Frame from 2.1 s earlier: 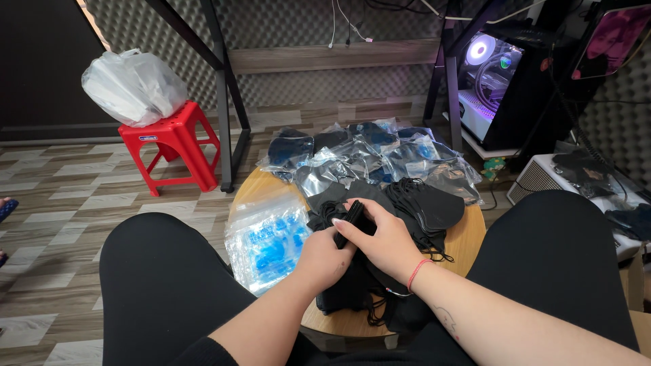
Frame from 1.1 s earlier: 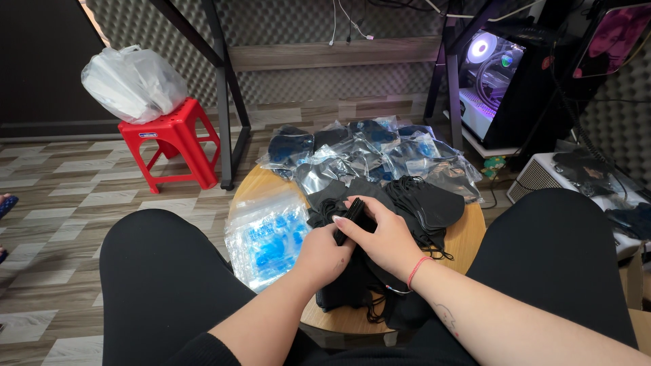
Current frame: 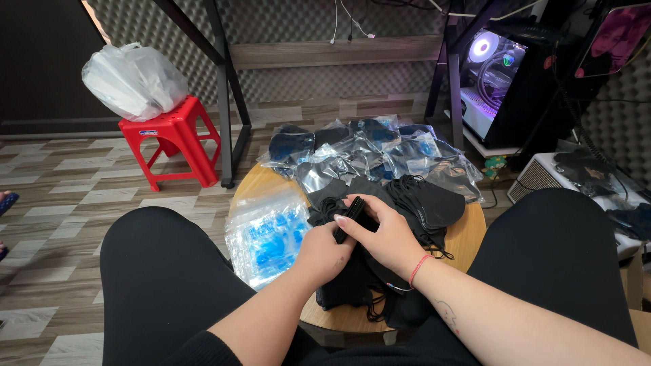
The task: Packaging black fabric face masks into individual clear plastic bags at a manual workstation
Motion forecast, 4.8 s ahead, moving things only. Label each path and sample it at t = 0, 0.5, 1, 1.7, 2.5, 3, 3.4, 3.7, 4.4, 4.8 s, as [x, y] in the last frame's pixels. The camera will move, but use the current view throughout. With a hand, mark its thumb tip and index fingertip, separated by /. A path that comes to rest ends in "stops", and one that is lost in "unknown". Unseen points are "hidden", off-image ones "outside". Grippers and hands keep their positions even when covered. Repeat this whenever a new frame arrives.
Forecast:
stack of black face masks: [349, 218] [348, 219] [348, 219] [306, 192] [313, 195] [322, 206] [340, 213] [349, 218] [346, 226] [342, 216]
black fabric face mask: hidden hidden hidden [378, 257] [378, 264] [373, 195] [358, 218] [356, 221] hidden hidden
left hand: [358, 233]/[349, 248] [356, 231]/[350, 247] [357, 231]/[350, 246] [303, 190]/[311, 219] [306, 191]/[312, 221] [325, 191]/[327, 221] [342, 186]/[358, 220] [363, 206]/[360, 221] [370, 230]/[365, 242] [361, 214]/[351, 238]
right hand: [336, 218]/[347, 197] [336, 219]/[346, 197] [335, 220]/[346, 198] [365, 269]/[377, 236] [376, 266]/[379, 235] [390, 175]/[385, 180] [364, 195]/[363, 184] [362, 197]/[358, 188] [338, 213]/[333, 186] [345, 218]/[350, 175]

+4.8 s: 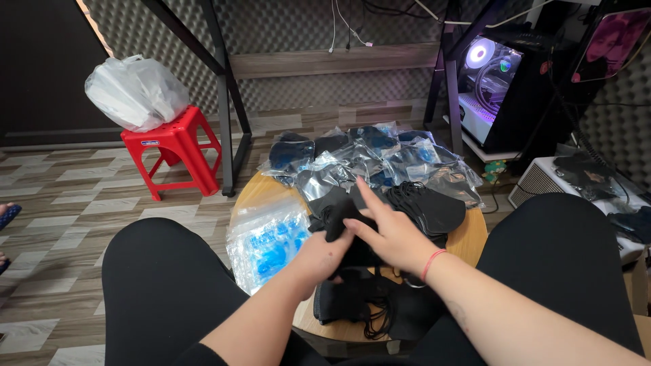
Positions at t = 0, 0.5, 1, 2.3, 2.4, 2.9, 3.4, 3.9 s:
stack of black face masks: [344, 224] [301, 204] [297, 206] [316, 211] [319, 214] [342, 223] [350, 229] [349, 235]
small bunch of black face masks: [342, 298] [341, 285] [345, 274] [372, 193] [364, 203] [355, 227] [355, 232] hidden
left hand: [362, 221]/[352, 245] [294, 194]/[309, 213] [293, 197]/[305, 217] [317, 194]/[314, 223] [327, 193]/[325, 225] [353, 206]/[359, 224] [367, 219]/[360, 229] [373, 240]/[368, 249]
right hand: [346, 225]/[351, 182] [342, 300]/[373, 262] [351, 283]/[366, 251] [389, 184]/[392, 184] [381, 189]/[387, 186] [363, 204]/[365, 192] [361, 207]/[359, 198] [340, 224]/[332, 197]

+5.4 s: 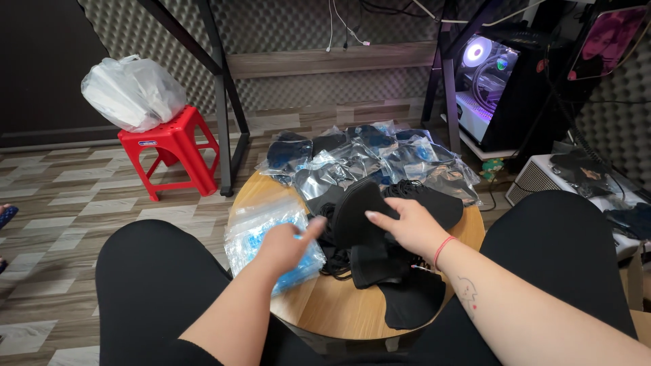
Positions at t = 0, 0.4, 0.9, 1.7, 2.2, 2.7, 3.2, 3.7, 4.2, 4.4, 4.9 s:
stack of black face masks: [358, 215] [359, 216] [361, 217] [355, 202] [354, 224] [344, 233] [350, 249] [363, 230] [364, 235] [369, 227] [388, 217]
clear plastic bag with blue print: [269, 244] [276, 247] [274, 244] [317, 190] [315, 201] [320, 169] [348, 207] [341, 193] [351, 199] [357, 207] [389, 207]
left hand: [323, 219]/[300, 238] [263, 246]/[251, 253] [240, 239]/[237, 243] [312, 204]/[307, 206] [279, 204]/[286, 205] [310, 194]/[319, 195] [329, 212]/[338, 219] [347, 220]/[355, 204] [356, 215]/[359, 199] [371, 226]/[375, 207] [390, 235]/[394, 220]
right hand: [365, 216]/[369, 208] [371, 212]/[375, 206] [366, 217]/[377, 207] [364, 198]/[361, 204] [361, 223]/[361, 226] [352, 232]/[344, 218] [354, 245]/[348, 228] [361, 211]/[365, 219] [353, 204]/[355, 212] [359, 214]/[358, 216] [378, 208]/[394, 206]

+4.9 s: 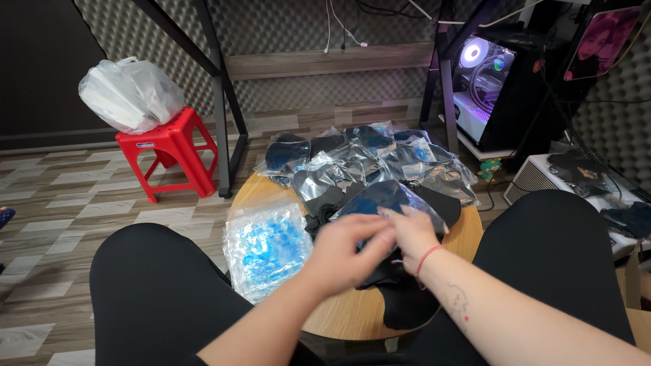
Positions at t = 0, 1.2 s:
stack of black face masks: [387, 219] [349, 207]
clear plastic bag with blue print: [387, 208] [349, 205]
left hand: [388, 236]/[392, 221] [357, 208]/[350, 212]
right hand: [376, 209]/[392, 207] [372, 183]/[358, 188]

